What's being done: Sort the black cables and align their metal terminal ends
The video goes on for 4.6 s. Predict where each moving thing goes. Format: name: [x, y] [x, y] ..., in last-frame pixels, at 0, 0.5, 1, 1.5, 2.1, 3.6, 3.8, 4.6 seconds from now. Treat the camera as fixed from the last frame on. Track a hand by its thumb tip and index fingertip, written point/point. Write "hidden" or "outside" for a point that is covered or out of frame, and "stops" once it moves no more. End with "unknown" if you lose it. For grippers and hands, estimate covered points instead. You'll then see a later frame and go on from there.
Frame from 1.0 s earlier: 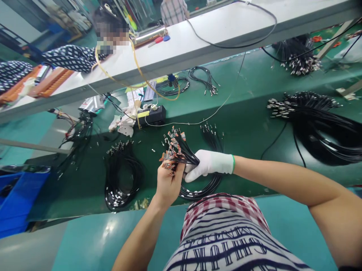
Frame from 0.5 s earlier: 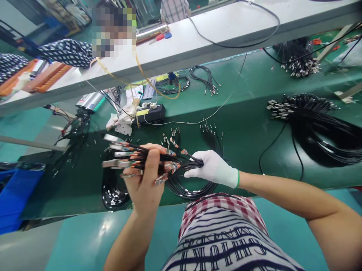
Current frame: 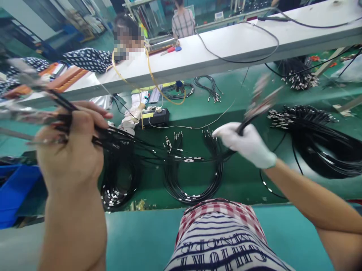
small bundle of black cables: [170, 157] [206, 172] [209, 185] [220, 181] [228, 178] [259, 94] [254, 93] [237, 89]
left hand: [81, 110]/[96, 128] [209, 126]/[204, 124] [206, 116]/[203, 129] [236, 180]/[232, 144] [224, 165]/[227, 163] [200, 155]/[197, 147] stops
right hand: [219, 134]/[215, 138] [195, 138]/[206, 148] [228, 156]/[226, 151] unknown

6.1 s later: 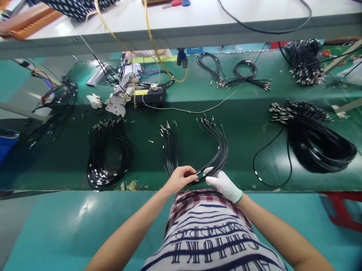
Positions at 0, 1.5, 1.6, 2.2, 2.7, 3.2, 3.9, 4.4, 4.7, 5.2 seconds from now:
bundle of black cables with metal terminals: [199, 175] [201, 172] [201, 172] [201, 171] [201, 171] [201, 171] [201, 171] [198, 172] [198, 174] [168, 136]
left hand: [198, 177]/[197, 178] [201, 179]/[198, 177] [200, 179]/[198, 177] [198, 174]/[194, 177] [198, 174]/[194, 176] [197, 174]/[194, 175] [199, 176]/[192, 177] [199, 177]/[195, 177] [201, 179]/[197, 179] [174, 145]/[169, 147]
right hand: [206, 178]/[205, 173] [207, 175]/[205, 167] [207, 174]/[206, 167] [207, 173]/[205, 171] [207, 173]/[205, 169] [207, 173]/[205, 169] [207, 173]/[206, 169] [202, 172]/[201, 172] [202, 177]/[201, 174] [219, 170]/[221, 177]

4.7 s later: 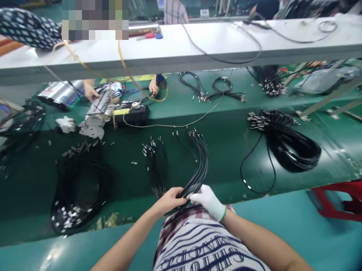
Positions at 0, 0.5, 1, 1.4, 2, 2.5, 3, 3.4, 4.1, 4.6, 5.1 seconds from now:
bundle of black cables with metal terminals: [187, 194] [147, 161] [185, 197] [182, 184] [189, 178] [196, 177] [195, 177] [196, 176] [191, 185] [194, 185] [192, 188]
left hand: [189, 200]/[185, 200] [153, 173]/[149, 174] [180, 213]/[177, 219] [140, 160]/[154, 142] [136, 153]/[143, 140] [85, 132]/[102, 137] [161, 145]/[171, 148] [83, 130]/[114, 147] [153, 127]/[163, 125] [179, 144]/[178, 147] [166, 135]/[171, 139]
right hand: [190, 198]/[189, 194] [208, 185]/[212, 191] [185, 154]/[181, 157] [187, 184]/[181, 188] [188, 173]/[189, 180] [191, 173]/[192, 178] [192, 170]/[190, 170] [196, 162]/[191, 165] [195, 170]/[187, 179] [197, 165]/[190, 177] [192, 165]/[185, 175]

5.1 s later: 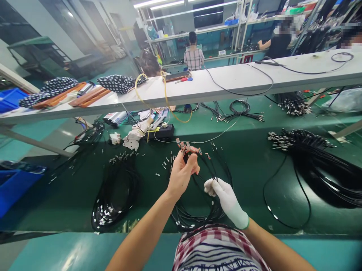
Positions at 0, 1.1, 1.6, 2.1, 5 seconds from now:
bundle of black cables with metal terminals: [212, 199] [208, 195] [206, 193] [150, 177] hidden
left hand: [195, 152]/[198, 154] [196, 151]/[205, 155] [202, 155]/[208, 161] [114, 72]/[110, 113] [190, 200]/[189, 189]
right hand: [212, 179]/[205, 188] [214, 173]/[207, 173] [205, 175]/[209, 186] [215, 176]/[208, 172] unknown

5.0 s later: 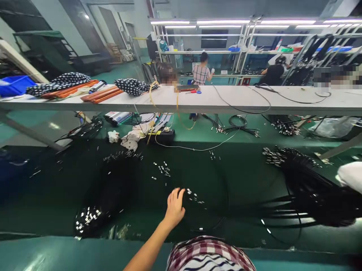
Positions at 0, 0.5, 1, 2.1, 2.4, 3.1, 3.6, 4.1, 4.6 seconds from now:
bundle of black cables with metal terminals: hidden [235, 234] [223, 217] [224, 214] [222, 214] [223, 214] [223, 216] [220, 217] [219, 218]
left hand: [186, 207]/[186, 196] [177, 176]/[185, 181] [203, 181]/[200, 188] [204, 189]/[211, 189] [203, 188]/[204, 175] [206, 180]/[215, 184] [206, 180]/[212, 182] [207, 182]/[206, 181] [205, 187]/[206, 188]

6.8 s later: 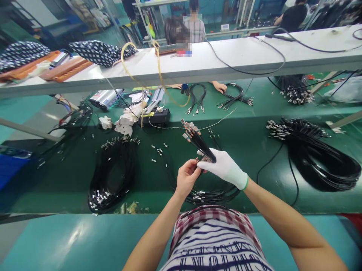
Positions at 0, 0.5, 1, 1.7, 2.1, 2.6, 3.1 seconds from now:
bundle of black cables with metal terminals: [214, 196] [214, 197] [216, 196] [218, 196] [219, 197] [217, 196] [215, 180]
left hand: [203, 167]/[201, 164] [196, 177]/[198, 172] [197, 167]/[200, 167] [205, 173]/[202, 170] [208, 175]/[209, 174] [207, 174]/[207, 177] [147, 144]/[149, 163]
right hand: [199, 163]/[199, 158] [202, 162]/[201, 164] [205, 167]/[204, 160] [207, 160]/[209, 159] [208, 153]/[206, 153] [201, 165]/[201, 164] [261, 131]/[244, 141]

